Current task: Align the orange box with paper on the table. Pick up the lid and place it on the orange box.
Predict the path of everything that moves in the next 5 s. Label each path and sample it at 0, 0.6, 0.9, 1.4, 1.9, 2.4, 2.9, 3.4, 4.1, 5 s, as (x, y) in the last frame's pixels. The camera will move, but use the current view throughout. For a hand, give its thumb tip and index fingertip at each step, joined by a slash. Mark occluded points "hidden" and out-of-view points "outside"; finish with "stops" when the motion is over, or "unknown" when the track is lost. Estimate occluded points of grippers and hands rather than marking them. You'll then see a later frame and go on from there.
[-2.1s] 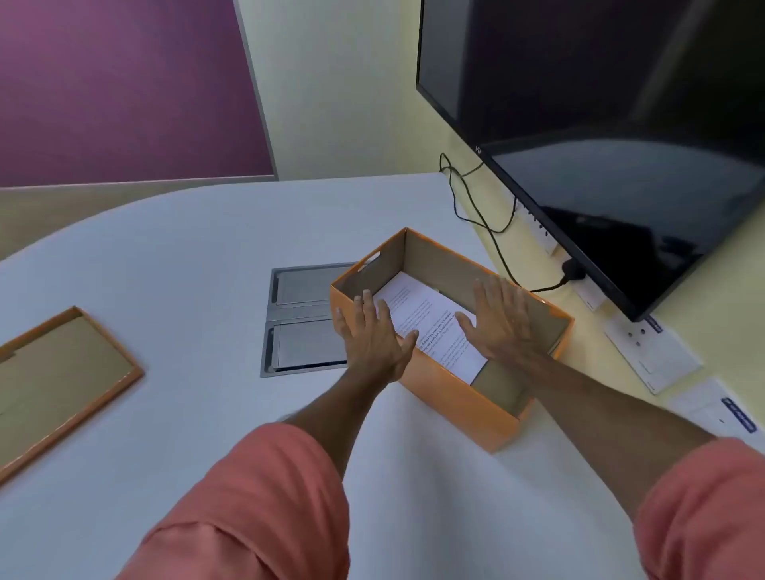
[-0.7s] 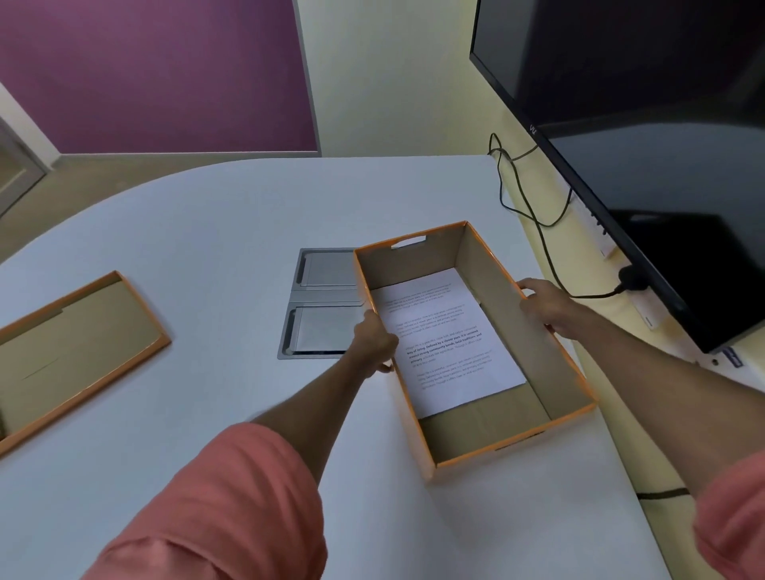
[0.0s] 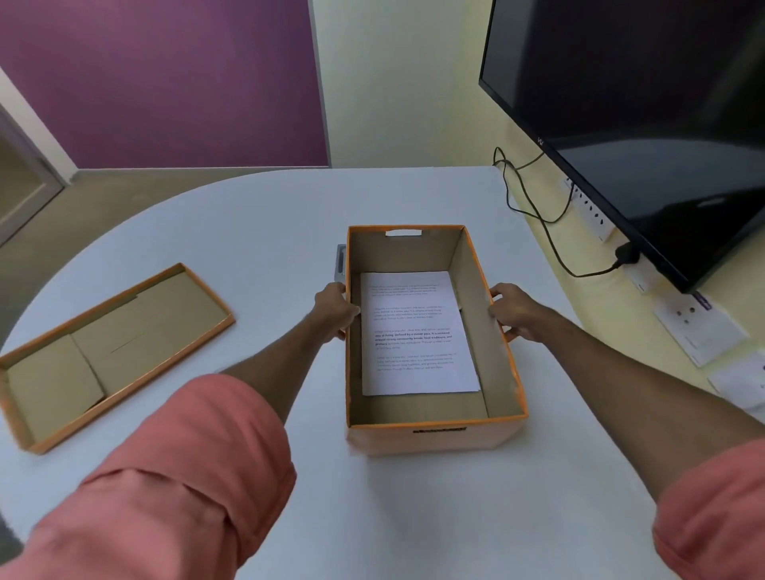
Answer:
orange cardboard box with paper: (428, 337) (385, 381) (387, 393) (393, 394) (396, 371) stops
orange box lid: (110, 350) (110, 350) (110, 350) (110, 350) (110, 350) (110, 350) (110, 350) (110, 350) (144, 353) (180, 369)
left hand: (353, 313)/(343, 294) (290, 363)/(286, 338) (290, 380)/(289, 354) (308, 375)/(299, 356) (305, 365)/(281, 331) (200, 353)/(175, 316) (69, 353)/(54, 322) (71, 363)/(61, 337) (117, 381)/(112, 359) (122, 362)/(103, 341)
right hand: (494, 315)/(482, 308) (448, 365)/(441, 347) (447, 375)/(438, 358) (449, 376)/(452, 359) (368, 361)/(398, 321) (244, 343)/(280, 295) (131, 331)/(173, 290) (90, 362)/(130, 326) (135, 385)/(155, 350) (203, 364)/(242, 335)

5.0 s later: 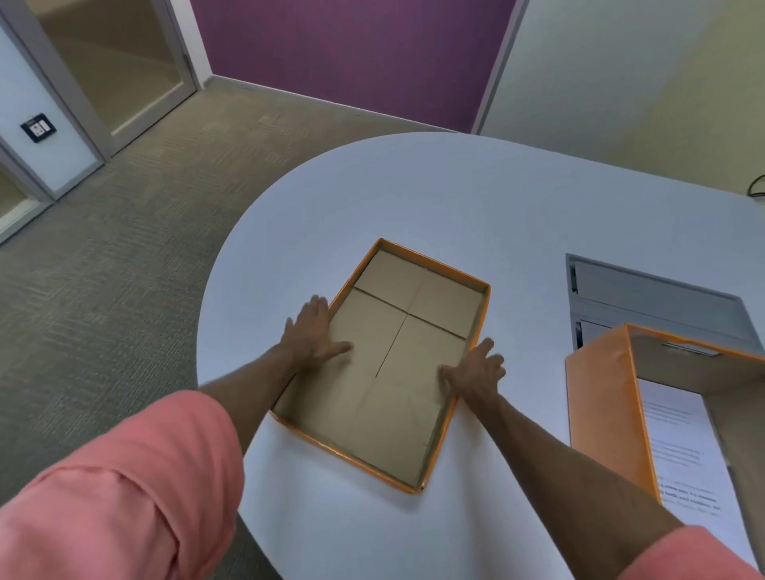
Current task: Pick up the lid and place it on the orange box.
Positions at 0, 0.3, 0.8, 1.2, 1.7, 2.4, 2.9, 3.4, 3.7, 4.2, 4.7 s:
orange box lid: (387, 359) (387, 358) (435, 328) (579, 329) (731, 418) outside outside outside outside outside outside
left hand: (354, 343)/(326, 306) (355, 334)/(333, 325) (363, 328)/(364, 291) (487, 344)/(483, 293) (637, 431)/(619, 369) outside outside outside outside/(677, 353) outside/(689, 353) (722, 420)/(673, 405)
right hand: (440, 372)/(483, 348) (459, 387)/(468, 372) (522, 365)/(519, 326) (704, 389)/(686, 331) outside outside outside outside outside outside outside

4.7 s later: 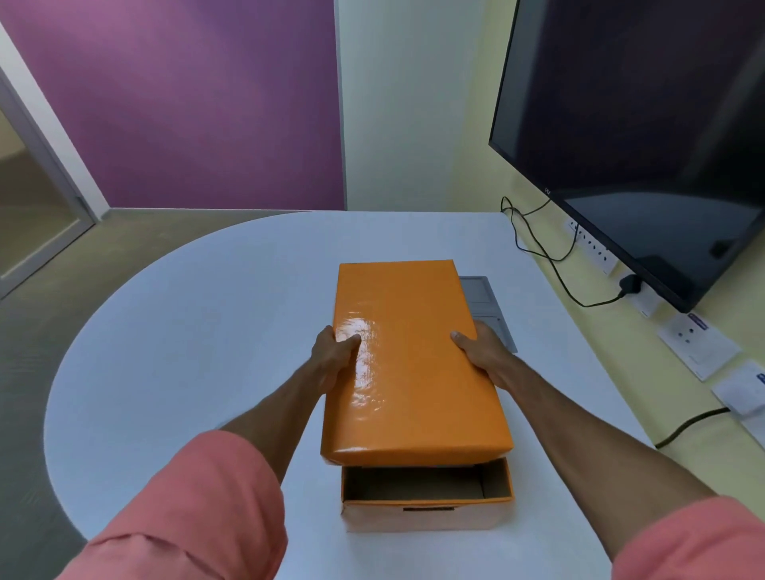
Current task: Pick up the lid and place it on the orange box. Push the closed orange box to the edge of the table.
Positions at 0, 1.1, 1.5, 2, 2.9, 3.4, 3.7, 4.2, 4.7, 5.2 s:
orange cardboard box with paper: (427, 484) (427, 484) (427, 484) (427, 484) (427, 484) (427, 484) (427, 484) (427, 484) (427, 484) (403, 428)
orange box lid: (409, 356) (419, 377) (421, 393) (420, 394) (419, 396) (419, 398) (421, 399) (419, 399) (420, 399) (429, 395)
left hand: (355, 334)/(345, 337) (371, 357)/(359, 357) (371, 373)/(357, 370) (376, 391)/(356, 369) (375, 398)/(357, 376) (406, 359)/(384, 332) (409, 357)/(389, 333) (405, 362)/(387, 337) (351, 358)/(351, 386) (370, 381)/(355, 383)
right hand: (451, 329)/(459, 324) (460, 354)/(467, 350) (466, 370)/(471, 367) (445, 394)/(464, 367) (443, 402)/(458, 376) (414, 353)/(427, 329) (411, 352)/(422, 331) (412, 357)/(421, 331) (458, 372)/(487, 380) (472, 381)/(486, 397)

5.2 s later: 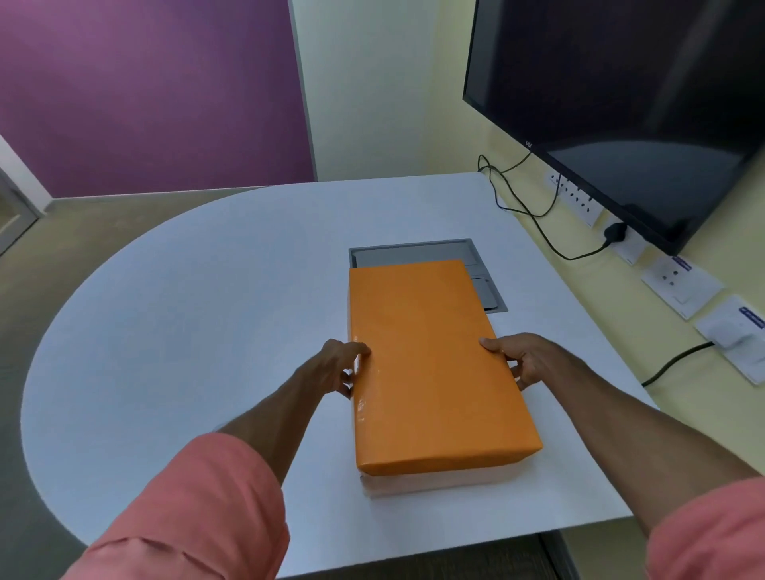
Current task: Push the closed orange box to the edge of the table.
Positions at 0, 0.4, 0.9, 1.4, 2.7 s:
orange cardboard box with paper: (435, 401) (488, 387) (581, 400) (615, 411) (636, 413)
orange box lid: (430, 361) (485, 348) (573, 368) (608, 380) (632, 387)
left hand: (370, 354)/(354, 358) (427, 334)/(400, 335) (513, 351)/(484, 359) (546, 368)/(518, 375) (570, 373)/(545, 377)
right hand: (473, 343)/(486, 358) (533, 333)/(540, 348) (626, 347)/(626, 362) (664, 361)/(654, 367) (699, 367)/(685, 361)

